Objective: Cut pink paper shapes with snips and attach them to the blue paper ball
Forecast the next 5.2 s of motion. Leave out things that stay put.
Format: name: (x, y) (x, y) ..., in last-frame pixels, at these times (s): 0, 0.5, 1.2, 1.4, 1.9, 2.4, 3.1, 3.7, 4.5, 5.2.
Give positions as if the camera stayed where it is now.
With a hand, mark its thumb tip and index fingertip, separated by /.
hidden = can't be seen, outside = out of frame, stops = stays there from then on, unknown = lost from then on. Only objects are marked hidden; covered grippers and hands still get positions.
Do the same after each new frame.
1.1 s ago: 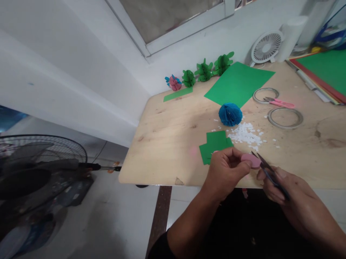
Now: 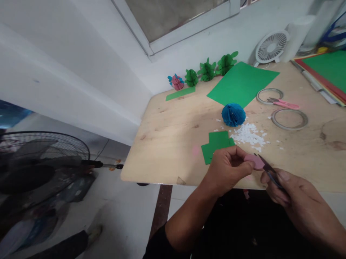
blue-handled snips: (273, 176) (273, 177) (279, 174) (279, 160) (281, 160) (274, 168) (267, 174) (267, 175) stops
pink paper oval: (255, 162) (255, 163) (256, 166) (260, 174) (260, 167) (250, 161) (254, 162) stops
left hand: (263, 165)/(251, 165) (265, 167)/(253, 167) (264, 171)/(254, 170) (264, 182)/(257, 177) (268, 174)/(258, 169) (254, 162)/(249, 165) (258, 163)/(256, 168) (260, 163)/(256, 169) stops
right hand: (277, 173)/(285, 199) (277, 174)/(282, 199) (281, 173)/(283, 195) (277, 167)/(275, 176) (263, 166)/(266, 169) (272, 159)/(263, 169) (270, 168)/(270, 192) (270, 169)/(272, 194) (269, 171)/(269, 195) (268, 170)/(270, 198)

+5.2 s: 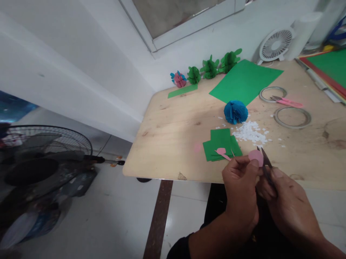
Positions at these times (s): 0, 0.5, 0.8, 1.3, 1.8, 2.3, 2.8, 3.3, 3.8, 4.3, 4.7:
blue-handled snips: (269, 173) (268, 173) (268, 173) (268, 175) (271, 173) (276, 163) (274, 162) (267, 176) (263, 175) stops
pink paper oval: (256, 158) (256, 158) (254, 158) (253, 159) (251, 160) (259, 170) (252, 161) (242, 158) (246, 160) stops
left hand: (261, 156)/(255, 163) (262, 158)/(255, 163) (260, 159)/(255, 164) (257, 160)/(252, 165) (254, 161)/(247, 165) (265, 174)/(255, 174) (259, 162)/(253, 164) (246, 157)/(239, 162) (252, 158)/(244, 163) stops
right hand: (269, 166)/(270, 194) (271, 169)/(272, 192) (270, 167)/(272, 191) (269, 168)/(267, 189) (274, 167)/(269, 183) (259, 172)/(261, 167) (257, 163)/(265, 172) (268, 167)/(258, 179) (265, 169)/(256, 179) stops

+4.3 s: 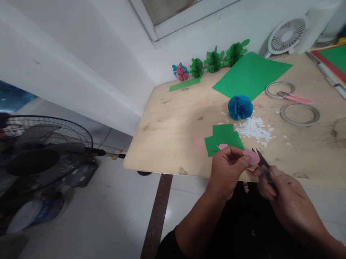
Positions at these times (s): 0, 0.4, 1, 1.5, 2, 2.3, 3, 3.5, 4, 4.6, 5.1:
blue-handled snips: (267, 173) (267, 173) (268, 176) (268, 176) (268, 176) (268, 176) (268, 176) (275, 172) (277, 163) (276, 166) (272, 174)
pink paper oval: (251, 158) (252, 157) (251, 158) (252, 158) (252, 158) (253, 159) (252, 161) (254, 162) (257, 163) (259, 159) (254, 164)
left hand: (257, 154)/(248, 160) (259, 155)/(249, 160) (255, 159)/(245, 159) (257, 159)/(248, 159) (259, 158)/(248, 160) (258, 159)/(248, 160) (261, 162)/(248, 162) (265, 162)/(249, 163) (268, 163)/(254, 165) (260, 160)/(256, 162) (261, 162)/(251, 165)
right hand: (269, 167)/(259, 177) (270, 168)/(260, 178) (268, 169)/(275, 194) (270, 169)/(264, 186) (269, 168)/(273, 194) (270, 169)/(268, 190) (269, 172)/(278, 198) (279, 164)/(264, 172) (259, 172)/(259, 167) (257, 167)/(267, 179) (275, 167)/(281, 193)

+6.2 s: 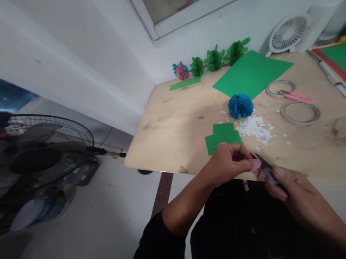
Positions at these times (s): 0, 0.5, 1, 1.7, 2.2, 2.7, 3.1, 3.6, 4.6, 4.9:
pink paper oval: (256, 165) (256, 165) (256, 164) (254, 161) (253, 161) (254, 162) (254, 161) (254, 159) (253, 152) (254, 152)
left hand: (271, 167)/(251, 166) (273, 168)/(251, 166) (273, 166)/(252, 164) (264, 159)/(250, 162) (263, 158)/(251, 163) (264, 157)/(253, 162) (263, 156)/(252, 161) (261, 155)/(251, 159) (257, 151)/(251, 155) (258, 151)/(251, 155)

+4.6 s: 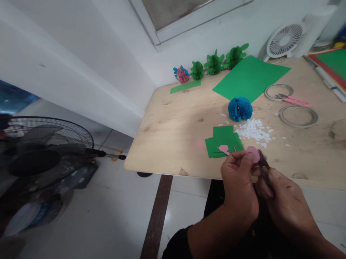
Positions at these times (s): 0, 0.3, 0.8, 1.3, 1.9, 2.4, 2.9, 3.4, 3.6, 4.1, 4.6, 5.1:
blue-handled snips: (265, 175) (266, 176) (266, 175) (265, 175) (282, 160) stops
pink paper oval: (253, 154) (253, 155) (254, 155) (255, 156) (248, 161) (250, 165) (255, 167) (254, 162) (254, 162) (250, 173) stops
left hand: (257, 153)/(251, 158) (257, 153)/(251, 158) (258, 152)/(252, 158) (259, 155)/(251, 158) (251, 159)/(245, 163) (253, 162)/(249, 164) (259, 169)/(257, 160) (253, 163)/(252, 163) (253, 164)/(252, 165) (248, 171)/(245, 176) (222, 159)/(227, 157) (227, 148)/(227, 149)
right hand: (269, 167)/(271, 196) (267, 167)/(266, 193) (266, 168)/(268, 192) (266, 167)/(263, 190) (279, 165)/(275, 163) (277, 160)/(279, 153) (256, 168)/(255, 166) (257, 162)/(254, 164) (257, 162)/(255, 165) (256, 179)/(259, 187) (258, 176)/(256, 180) (255, 175)/(262, 188)

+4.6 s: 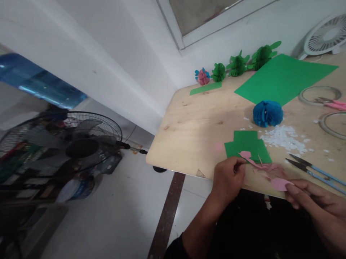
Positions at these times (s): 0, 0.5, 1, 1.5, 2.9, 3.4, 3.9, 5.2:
pink paper oval: (281, 185) (280, 184) (279, 185) (279, 184) (303, 186) hidden hidden (328, 186)
small pink paper cutout: (245, 155) (247, 155) (247, 155) (217, 149) stops
pink paper scraps: (266, 168) (266, 168) (266, 168) (266, 168) (276, 174) (277, 195) (274, 187) hidden
left hand: (244, 166)/(249, 165) (249, 154)/(248, 156) (247, 154)/(246, 155) (217, 150)/(218, 149) (273, 184)/(272, 173) (275, 201)/(274, 187) (281, 207)/(278, 181) (297, 205)/(275, 196)
right hand: (287, 191)/(284, 195) (285, 189)/(293, 205) (286, 189)/(289, 203) (287, 192)/(287, 198) (310, 196)/(307, 196) unknown

